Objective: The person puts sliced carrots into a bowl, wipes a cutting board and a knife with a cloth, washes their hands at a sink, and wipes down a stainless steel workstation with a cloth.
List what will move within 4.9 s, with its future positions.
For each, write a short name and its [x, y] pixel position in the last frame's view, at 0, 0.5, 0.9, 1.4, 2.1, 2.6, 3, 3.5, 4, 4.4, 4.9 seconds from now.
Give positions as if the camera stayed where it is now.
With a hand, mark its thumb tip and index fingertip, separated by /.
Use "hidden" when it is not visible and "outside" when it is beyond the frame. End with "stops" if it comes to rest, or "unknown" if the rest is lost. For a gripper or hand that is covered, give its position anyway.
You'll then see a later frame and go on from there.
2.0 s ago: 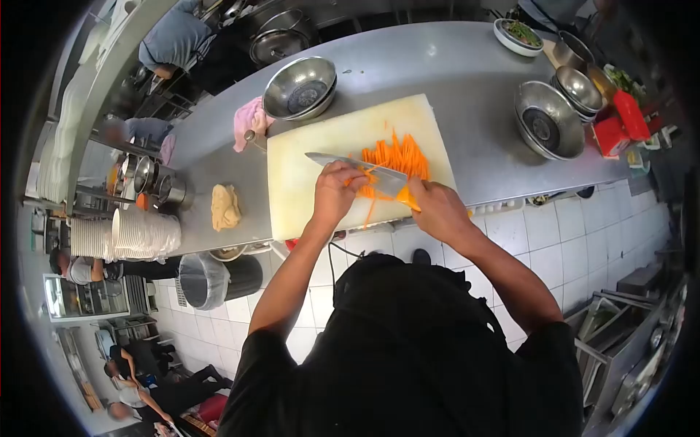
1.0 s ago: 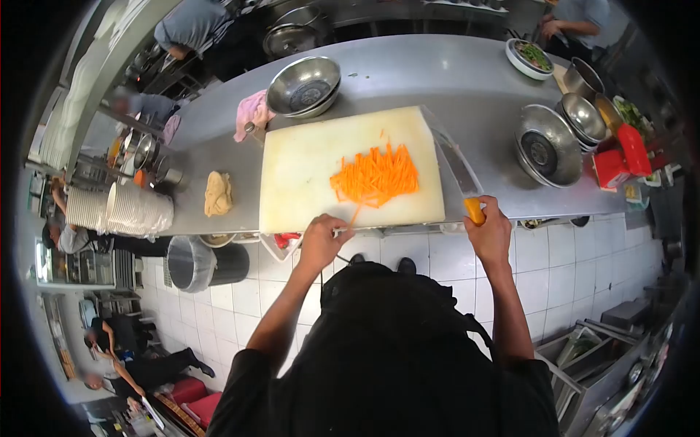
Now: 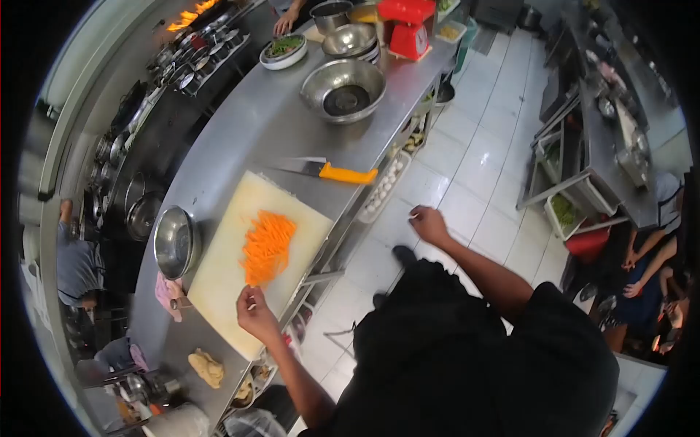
pile of julienned carrots: [268, 247] [268, 247] [268, 247] [268, 247] [268, 247] [268, 247] [268, 247] [264, 257] [265, 258] [295, 282] [255, 273]
steel bowl of carrot strips: hidden hidden hidden [447, 162] [370, 369] [331, 372] [326, 349] [332, 304] [337, 289] [328, 291] [333, 288]
left hand: [258, 288]/[250, 285] [393, 221]/[379, 207] [408, 204]/[396, 196] [421, 241]/[411, 235] [374, 397]/[365, 402] [350, 398]/[345, 405] [347, 370]/[340, 375] [347, 324]/[341, 327] [352, 307]/[345, 308] [341, 302]/[334, 303] [348, 307]/[341, 307]
right hand: [412, 221]/[412, 216] [414, 141]/[416, 146] [399, 137]/[398, 139] [466, 167]/[466, 168] [388, 334]/[384, 333] [334, 341]/[329, 335] [308, 299]/[304, 289] [249, 264]/[247, 222] [272, 260]/[260, 247] [311, 289]/[288, 283] [278, 231]/[277, 228]

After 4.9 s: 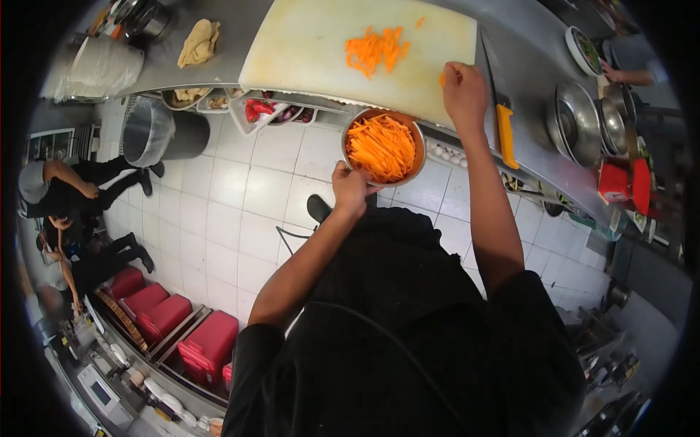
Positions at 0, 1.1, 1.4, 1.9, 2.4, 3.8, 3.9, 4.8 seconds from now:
pile of julienned carrots: [376, 50] [357, 52] [359, 63] [367, 144] [351, 143] [349, 155] [346, 154] [394, 183]
steel bowl of carrot strips: [383, 147] [369, 147] [369, 144] [367, 147] [356, 145] [350, 156] [348, 155] [394, 185]
left hand: [366, 172]/[362, 164] [353, 172]/[348, 164] [353, 170]/[348, 162] [351, 173]/[344, 166] [343, 170]/[337, 163] [332, 179]/[328, 174] [331, 178]/[326, 173] [362, 192]/[361, 186]
right hand: [445, 72]/[447, 68] [348, 44]/[361, 31] [357, 67]/[356, 56] [381, 35]/[387, 41] [362, 118]/[363, 117] [364, 31]/[361, 30] [364, 48]/[359, 48] [418, 213]/[427, 211]

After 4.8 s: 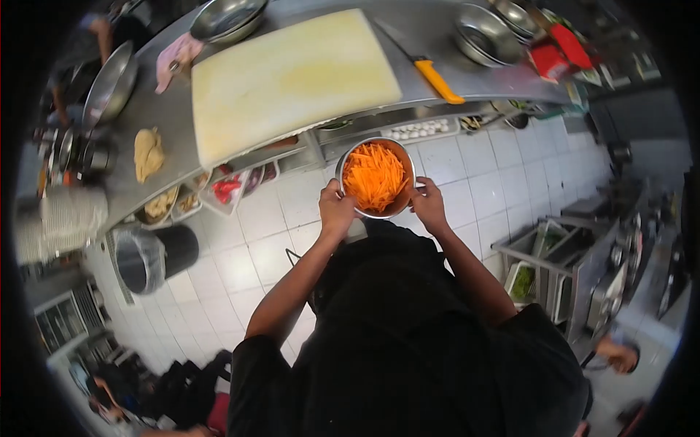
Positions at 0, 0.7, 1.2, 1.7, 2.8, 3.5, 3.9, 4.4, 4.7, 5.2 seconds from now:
chef's knife with orange handle: [419, 62] [419, 62] [419, 62] [419, 62] [419, 62] [417, 58] [422, 62] [426, 61] [397, 57] [261, 54]
pile of julienned carrots: [374, 175] [462, 143] hidden hidden hidden hidden hidden hidden hidden hidden
steel bowl of carrot strips: [375, 177] [463, 144] hidden hidden hidden hidden hidden hidden hidden hidden
yellow cloth: [148, 153] [148, 153] [148, 153] [148, 153] [148, 153] [146, 144] [153, 147] [152, 135] [255, 72] [297, 85]
left hand: [353, 198]/[349, 193] [458, 143]/[443, 137] [429, 117]/[422, 124] [391, 120]/[387, 127] [172, 149]/[171, 146] [158, 144]/[146, 133] [154, 149]/[148, 145] [122, 147]/[134, 120] [222, 72]/[245, 42] [331, 93]/[270, 76]
right hand: [408, 187]/[414, 182] [476, 164]/[473, 161] [485, 104]/[480, 104] [450, 146]/[446, 147] [433, 72]/[422, 61] [444, 78]/[442, 69] [447, 97]/[449, 86] [435, 82]/[441, 84] [397, 107]/[402, 94] [333, 152]/[337, 118]

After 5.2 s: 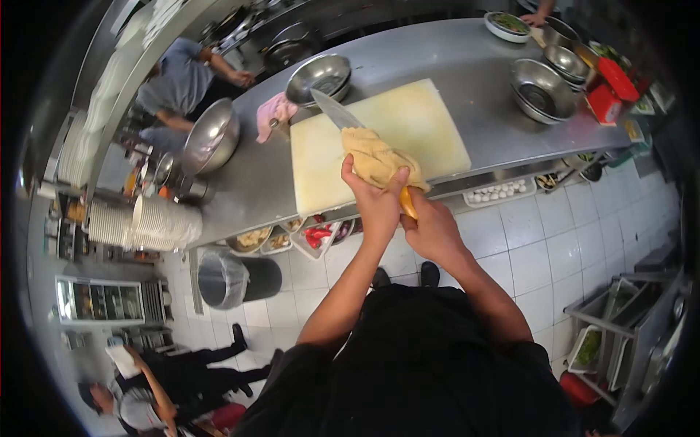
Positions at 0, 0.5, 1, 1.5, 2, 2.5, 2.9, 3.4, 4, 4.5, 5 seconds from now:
chef's knife with orange handle: [350, 126] [407, 204] [512, 181] [471, 196] [435, 178] [490, 203] [522, 229] [523, 183] [532, 250] [534, 190] [546, 224]
yellow cloth: [380, 160] [342, 160] [251, 176] [265, 187] [245, 262] [309, 145] [360, 144] [350, 146] [340, 142] [371, 164] [330, 137]
left hand: [404, 171]/[357, 153] [340, 160]/[320, 158] [241, 164]/[235, 160] [278, 182]/[270, 174] [239, 252]/[241, 249] [316, 148]/[299, 138] [377, 149]/[372, 143] [351, 132]/[349, 127] [346, 147]/[342, 138] [365, 147]/[358, 138] [331, 122]/[325, 117]
right hand: [406, 217]/[411, 189] [419, 255]/[421, 225] [515, 246]/[510, 227] [463, 249]/[461, 232] [427, 233]/[426, 216] [471, 257]/[472, 240] [500, 275]/[503, 262] [502, 239]/[503, 220] [513, 289]/[516, 271] [513, 238]/[514, 218] [524, 263]/[526, 244]

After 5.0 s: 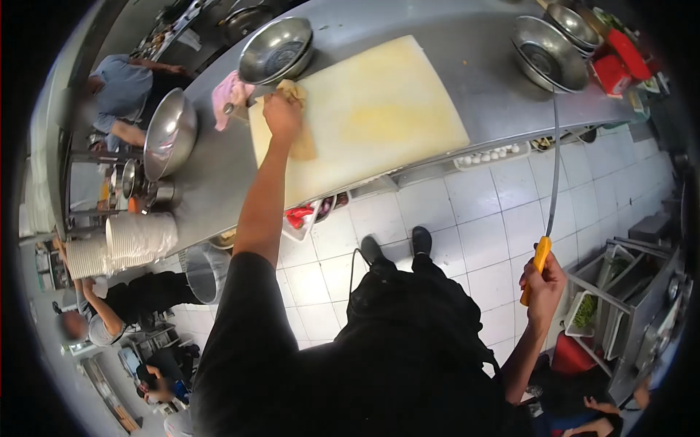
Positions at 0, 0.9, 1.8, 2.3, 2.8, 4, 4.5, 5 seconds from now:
chef's knife with orange handle: [552, 210] [554, 216] [550, 180] [559, 218] [390, 121] [330, 140] stops
yellow cloth: [295, 115] [335, 123] [440, 207] [424, 122] [409, 185] [275, 123] outside [332, 32]
left hand: [293, 99]/[285, 94] [323, 104]/[318, 93] [437, 198]/[432, 186] [426, 138]/[419, 129] [415, 173]/[405, 168] [265, 125]/[262, 118] [288, 183]/[281, 175] [335, 327]/[332, 327]
right hand: [532, 267]/[534, 244] [538, 246]/[540, 221] [530, 249]/[533, 220] [528, 280]/[533, 260] [432, 228]/[434, 210] [299, 140]/[287, 97] outside [309, 34]/[307, 32]

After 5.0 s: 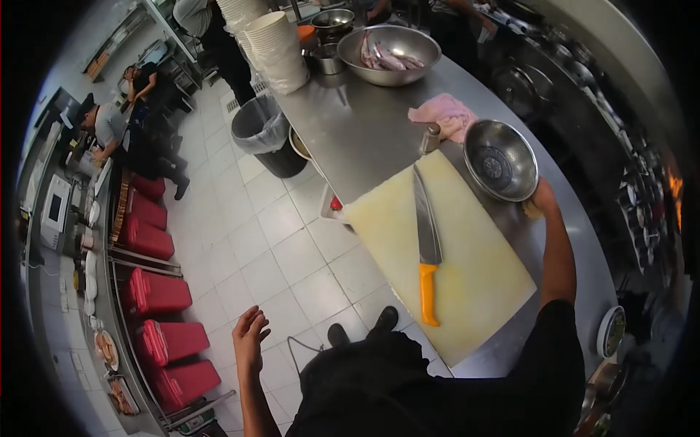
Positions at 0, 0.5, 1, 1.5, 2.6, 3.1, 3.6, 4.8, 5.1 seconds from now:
yellow cloth: [532, 208] [547, 293] [506, 361] [499, 370] outside outside [479, 431] [395, 397] [472, 407]
left hand: [260, 317]/[257, 307] [275, 312]/[275, 300] [281, 336]/[286, 321] [408, 390]/[412, 391] [415, 410]/[417, 398] [414, 417]/[416, 404] [418, 424]/[422, 410] [293, 373]/[309, 364] [258, 359]/[273, 346]
right hand: [525, 186]/[527, 180] [543, 296]/[547, 280] [509, 370]/[509, 354] [489, 372]/[500, 362] outside outside outside/[474, 433] [400, 395]/[403, 383] [481, 408]/[496, 395]

